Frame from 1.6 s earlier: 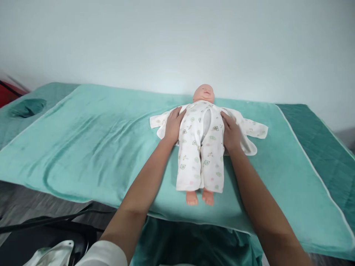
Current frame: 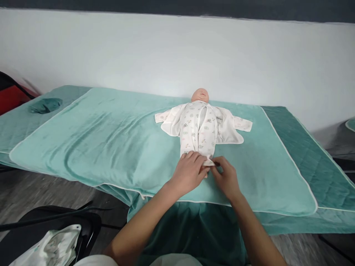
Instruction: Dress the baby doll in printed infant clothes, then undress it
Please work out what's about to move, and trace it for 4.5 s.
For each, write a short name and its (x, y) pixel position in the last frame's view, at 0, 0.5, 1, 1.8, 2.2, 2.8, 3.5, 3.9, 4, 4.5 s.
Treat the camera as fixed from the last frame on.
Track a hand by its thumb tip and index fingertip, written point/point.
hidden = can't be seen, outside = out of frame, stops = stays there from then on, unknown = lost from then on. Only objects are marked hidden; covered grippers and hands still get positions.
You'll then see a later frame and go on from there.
left hand: (207, 167)/(207, 164) (201, 175)/(203, 177) (181, 140)/(185, 133) (190, 135)/(192, 132) (191, 137)/(192, 130) (185, 137)/(182, 142) (179, 142)/(180, 147) (169, 134)/(173, 133) (168, 133)/(172, 132) (165, 131)/(163, 128)
right hand: (212, 165)/(210, 165) (216, 178)/(214, 178) (216, 144)/(211, 138) (206, 141)/(203, 138) (205, 141)/(201, 137) (206, 143)/(203, 140) (214, 146)/(213, 150) (232, 135)/(236, 135) (232, 135)/(237, 137) (202, 132)/(202, 132)

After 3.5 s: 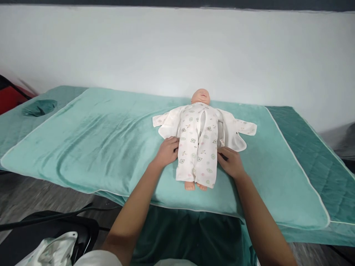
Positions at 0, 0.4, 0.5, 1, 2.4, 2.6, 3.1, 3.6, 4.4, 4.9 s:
left hand: (178, 147)/(179, 153) (168, 138)/(172, 137) (167, 138)/(171, 136) (163, 134)/(161, 131) (200, 102)/(200, 104) (202, 98)/(201, 101) (200, 101)/(200, 103) (201, 102)/(201, 103) (199, 102)/(199, 107) (199, 104)/(202, 103)
right hand: (216, 153)/(215, 157) (236, 139)/(240, 139) (235, 139)/(240, 141) (202, 139)/(202, 139) (205, 100)/(205, 105) (204, 98)/(204, 104) (204, 101)/(202, 103) (201, 103)/(201, 106) (206, 98)/(203, 106) (206, 100)/(203, 107)

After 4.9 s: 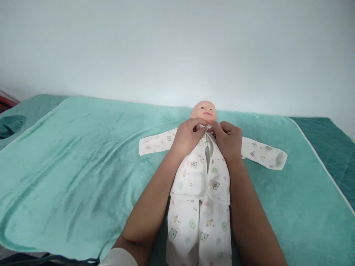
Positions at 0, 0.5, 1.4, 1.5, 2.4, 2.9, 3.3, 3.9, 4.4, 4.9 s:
left hand: (204, 129)/(209, 127) (205, 128)/(210, 128) (205, 146)/(206, 145) (205, 146)/(205, 145) (209, 143)/(209, 146) (214, 146)/(208, 146) (205, 147)/(205, 146) (205, 170)/(203, 172) (207, 170)/(204, 171) (208, 169)/(203, 169)
right hand: (215, 124)/(210, 134) (216, 122)/(212, 136) (214, 147)/(214, 149) (214, 146)/(215, 149) (214, 148)/(214, 143) (206, 154)/(210, 145) (205, 158)/(210, 146) (213, 172)/(222, 185) (209, 173)/(213, 175) (209, 175)/(210, 168)

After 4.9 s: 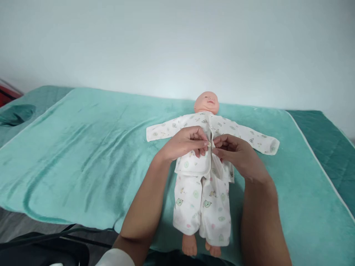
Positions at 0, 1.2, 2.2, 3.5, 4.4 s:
left hand: (211, 143)/(207, 145) (211, 146)/(206, 144) (204, 135)/(204, 135) (207, 126)/(212, 116) (177, 133)/(177, 122)
right hand: (212, 148)/(212, 145) (209, 146)/(208, 146) (224, 136)/(225, 138) (211, 136)/(211, 119) (232, 134)/(233, 124)

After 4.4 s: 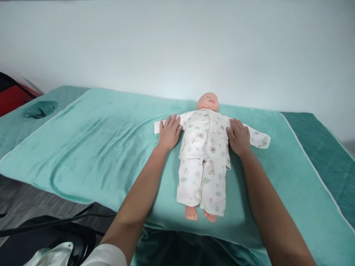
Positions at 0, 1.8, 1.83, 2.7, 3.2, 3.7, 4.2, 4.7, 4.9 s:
white baby garment with teal prints: hidden outside outside (281, 160) (283, 176) (295, 193) (290, 190) stops
left hand: (181, 126)/(181, 117) outside outside (203, 150)/(204, 139) (207, 115)/(212, 110) stops
right hand: (229, 128)/(230, 120) (244, 218)/(240, 199) (244, 218)/(240, 199) (277, 168)/(290, 155) (255, 155)/(264, 137) (258, 172)/(261, 168) (227, 140)/(224, 130) (215, 117)/(212, 113) (214, 116)/(211, 112)

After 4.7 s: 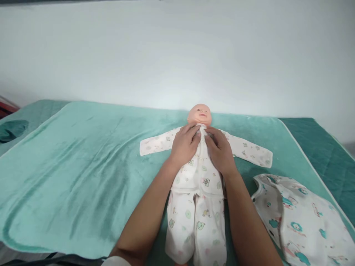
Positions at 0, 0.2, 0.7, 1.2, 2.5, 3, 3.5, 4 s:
left hand: (199, 133)/(204, 126) (199, 133)/(204, 126) (199, 133)/(205, 126) (198, 136)/(208, 133) (204, 143)/(208, 143) (204, 161)/(204, 161) (201, 164)/(202, 164) (181, 138)/(181, 143)
right hand: (208, 137)/(205, 131) (208, 137)/(204, 130) (208, 137)/(204, 131) (206, 137)/(203, 126) (209, 148)/(204, 134) (215, 151)/(211, 150) (203, 156)/(202, 162) (245, 141)/(233, 136)

